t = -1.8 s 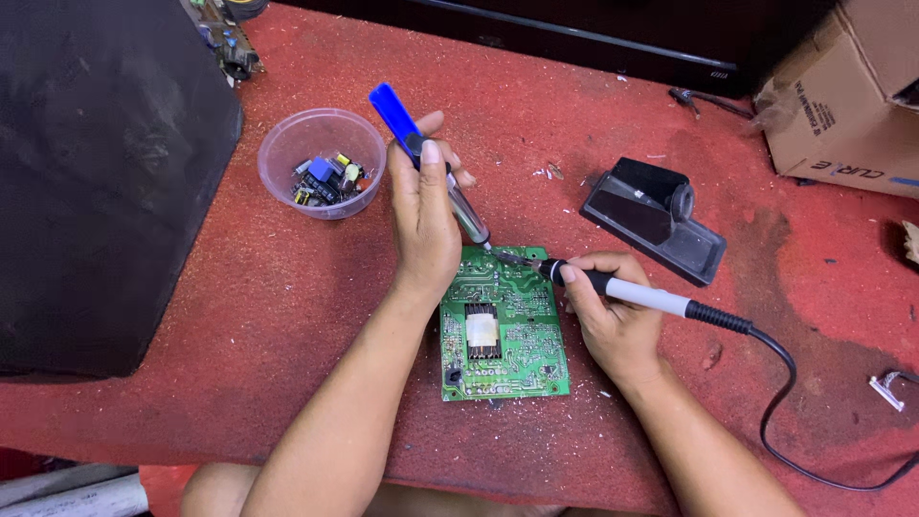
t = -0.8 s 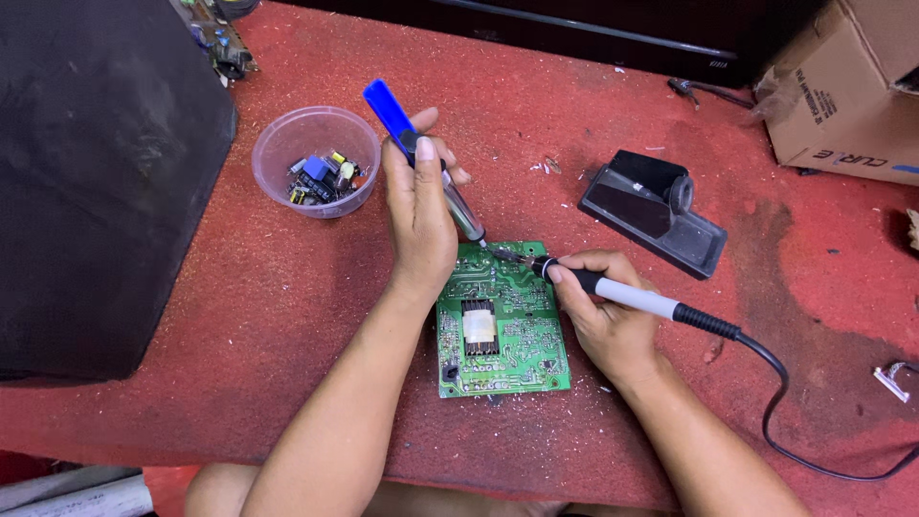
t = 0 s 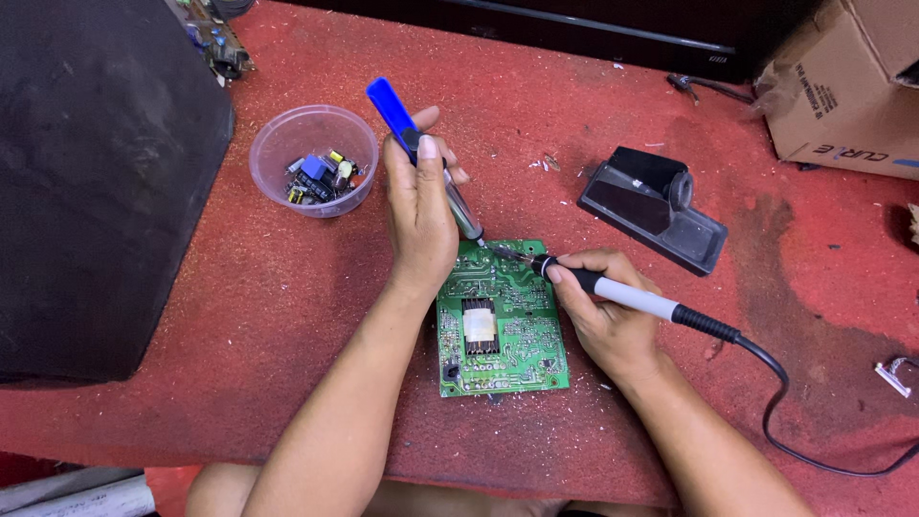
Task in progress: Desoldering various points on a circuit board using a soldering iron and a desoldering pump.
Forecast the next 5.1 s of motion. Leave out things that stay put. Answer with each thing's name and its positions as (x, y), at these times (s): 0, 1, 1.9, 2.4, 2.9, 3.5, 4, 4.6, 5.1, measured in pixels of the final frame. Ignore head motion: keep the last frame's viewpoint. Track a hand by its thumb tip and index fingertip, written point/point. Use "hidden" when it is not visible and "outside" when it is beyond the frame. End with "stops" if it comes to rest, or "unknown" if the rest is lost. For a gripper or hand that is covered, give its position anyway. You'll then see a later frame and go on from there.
black and white soldering iron: (609, 289) (607, 291) (608, 291) (603, 290) (609, 290) (609, 283) (609, 283) (611, 280) (625, 270)
right hand: (554, 267)/(566, 261) (554, 271)/(566, 263) (556, 269)/(568, 264) (551, 267)/(560, 260) (557, 268)/(566, 261) (558, 263)/(567, 256) (557, 268)/(573, 253) (561, 264)/(572, 253) (570, 256)/(576, 247)

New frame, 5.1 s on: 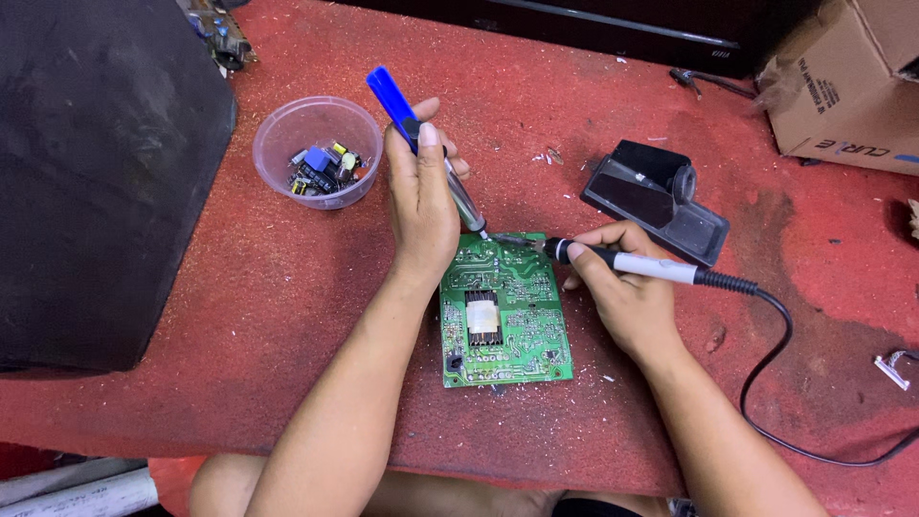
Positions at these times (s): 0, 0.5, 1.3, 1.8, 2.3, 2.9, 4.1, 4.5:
black and white soldering iron: (627, 263) (632, 257) (637, 257) (632, 261) (626, 270) (630, 266) (619, 280) (607, 296)
right hand: (573, 249)/(579, 239) (578, 243)/(582, 236) (581, 241)/(586, 236) (578, 247)/(585, 240) (574, 254)/(581, 243) (575, 250)/(585, 249) (569, 261)/(580, 258) (557, 277)/(570, 269)

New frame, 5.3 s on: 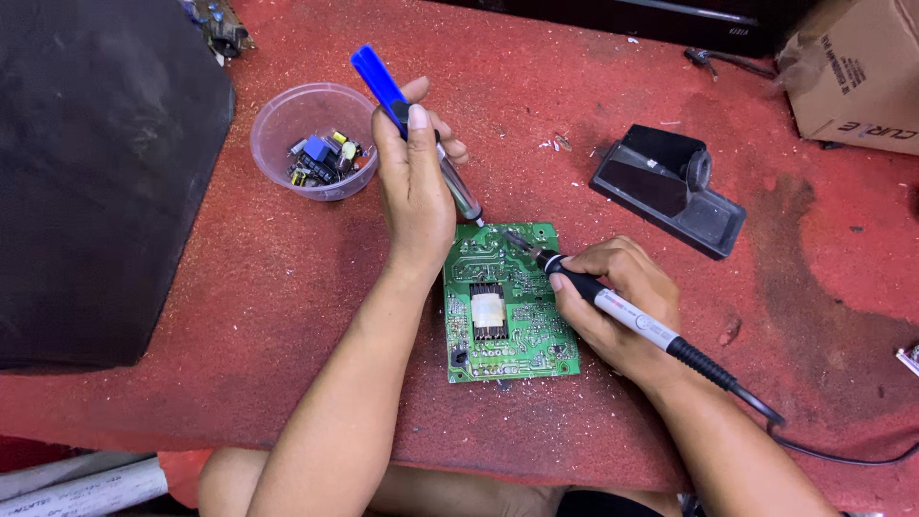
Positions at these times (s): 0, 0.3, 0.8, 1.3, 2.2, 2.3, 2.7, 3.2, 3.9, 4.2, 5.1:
black and white soldering iron: (607, 302) (602, 300) (600, 299) (602, 299) (602, 300) (603, 300) (604, 299) (616, 284) (648, 238) stops
right hand: (555, 278)/(571, 271) (552, 279)/(566, 270) (550, 280)/(564, 272) (551, 278)/(566, 269) (552, 280)/(568, 270) (551, 278)/(566, 270) (553, 276)/(567, 269) (564, 265)/(576, 255) (593, 226)/(598, 224) stops

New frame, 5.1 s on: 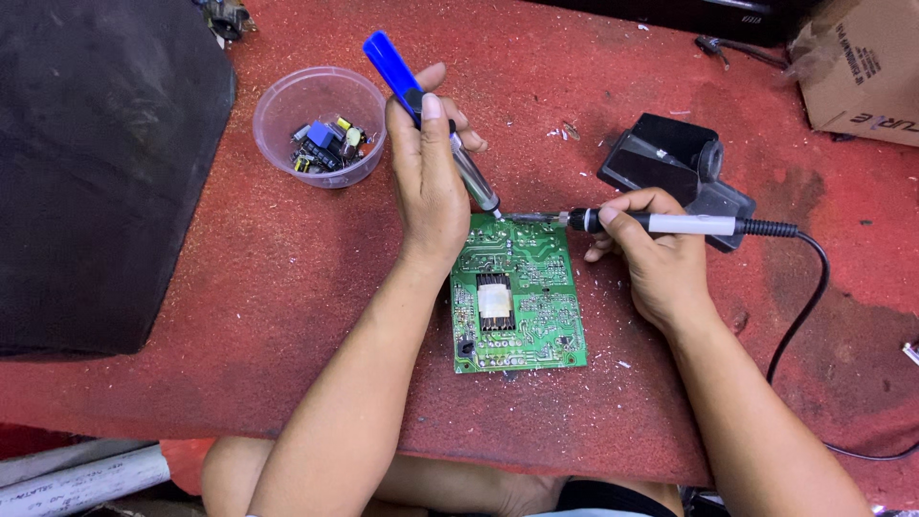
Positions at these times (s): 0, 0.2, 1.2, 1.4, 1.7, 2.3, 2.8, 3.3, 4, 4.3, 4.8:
blue and silver desoldering pump: (432, 125) (432, 126) (432, 125) (432, 124) (433, 125) (447, 129) (502, 137) (433, 117) (408, 155) (416, 135) (423, 123)
black and white soldering iron: (661, 223) (663, 223) (655, 238) (650, 242) (642, 260) (664, 251) (693, 236) (656, 252) (624, 271) (623, 271) (615, 278)
left hand: (424, 108)/(440, 76) (424, 107)/(440, 75) (426, 107)/(439, 75) (425, 106)/(438, 75) (429, 107)/(440, 74) (445, 113)/(454, 79) (519, 141)/(499, 79) (445, 99)/(418, 47) (319, 85)/(418, 154) (400, 83)/(398, 72) (386, 90)/(408, 49)
right hand: (605, 211)/(610, 211) (607, 210)/(613, 212) (599, 225)/(610, 221) (592, 230)/(604, 225) (587, 241)/(596, 235) (608, 230)/(619, 226) (634, 209)/(648, 209) (596, 235)/(608, 228) (567, 253)/(579, 241) (569, 255)/(581, 243) (560, 258)/(573, 248)

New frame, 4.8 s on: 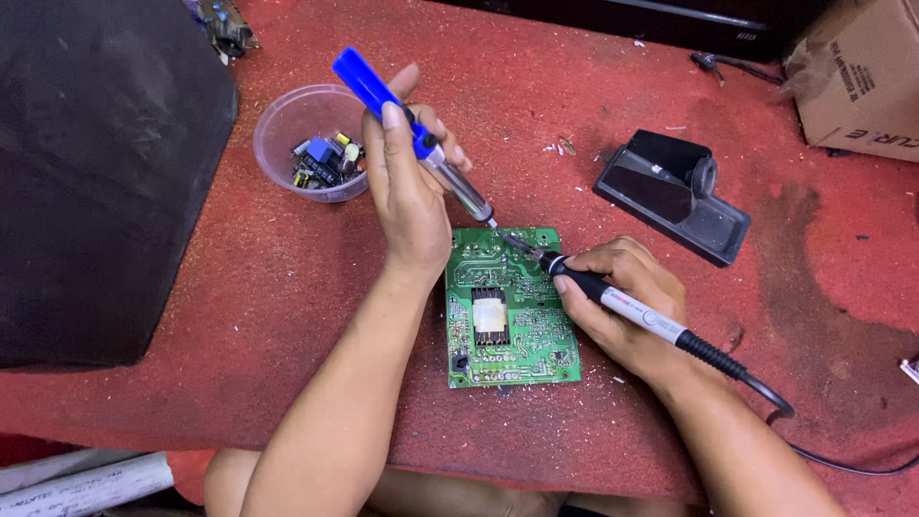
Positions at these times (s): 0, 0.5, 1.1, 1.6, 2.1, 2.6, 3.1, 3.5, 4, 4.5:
blue and silver desoldering pump: (425, 146) (434, 149) (443, 151) (444, 150) (457, 156) (509, 166) (422, 141) (423, 143) (420, 144) (418, 157)
black and white soldering iron: (615, 300) (611, 304) (611, 305) (620, 293) (629, 294) (649, 287) (627, 293) (616, 302) stops
left hand: (388, 116)/(410, 75) (402, 118)/(424, 82) (416, 124)/(436, 85) (417, 121)/(438, 84) (435, 127)/(457, 91) (531, 168)/(502, 97) (434, 117)/(400, 63) (430, 116)/(403, 67) (423, 116)/(403, 71) (367, 115)/(436, 118)
right hand: (560, 280)/(573, 269) (556, 286)/(570, 275) (556, 286)/(569, 278) (567, 277)/(577, 265) (574, 274)/(589, 265) (594, 261)/(610, 253) (573, 275)/(586, 265) (562, 281)/(577, 272) stops

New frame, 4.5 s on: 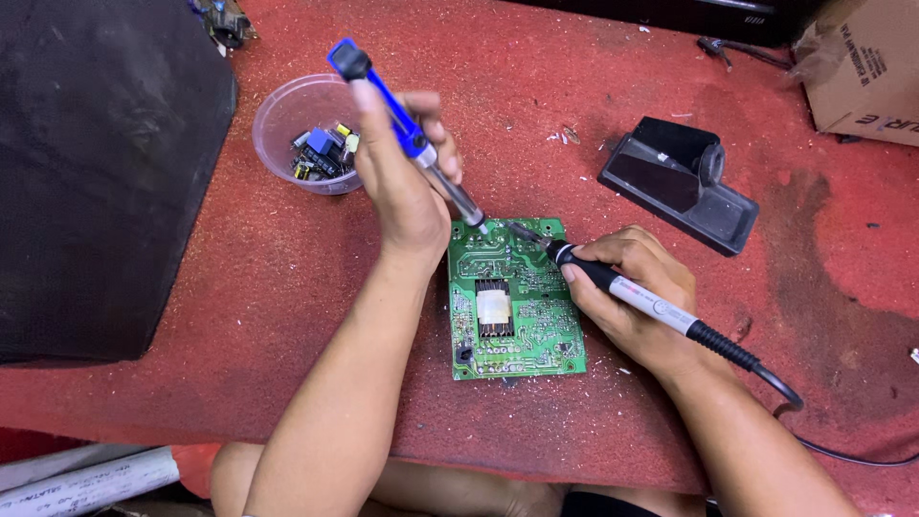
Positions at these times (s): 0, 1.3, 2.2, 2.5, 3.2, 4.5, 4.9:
blue and silver desoldering pump: (415, 145) (407, 144) (435, 144) (451, 145) (439, 142) (444, 145) (454, 146)
left hand: (362, 101)/(433, 105) (371, 103)/(375, 65) (405, 112)/(421, 74) (425, 115)/(443, 78) (404, 110)/(423, 70) (411, 111)/(433, 73) (425, 115)/(446, 79)

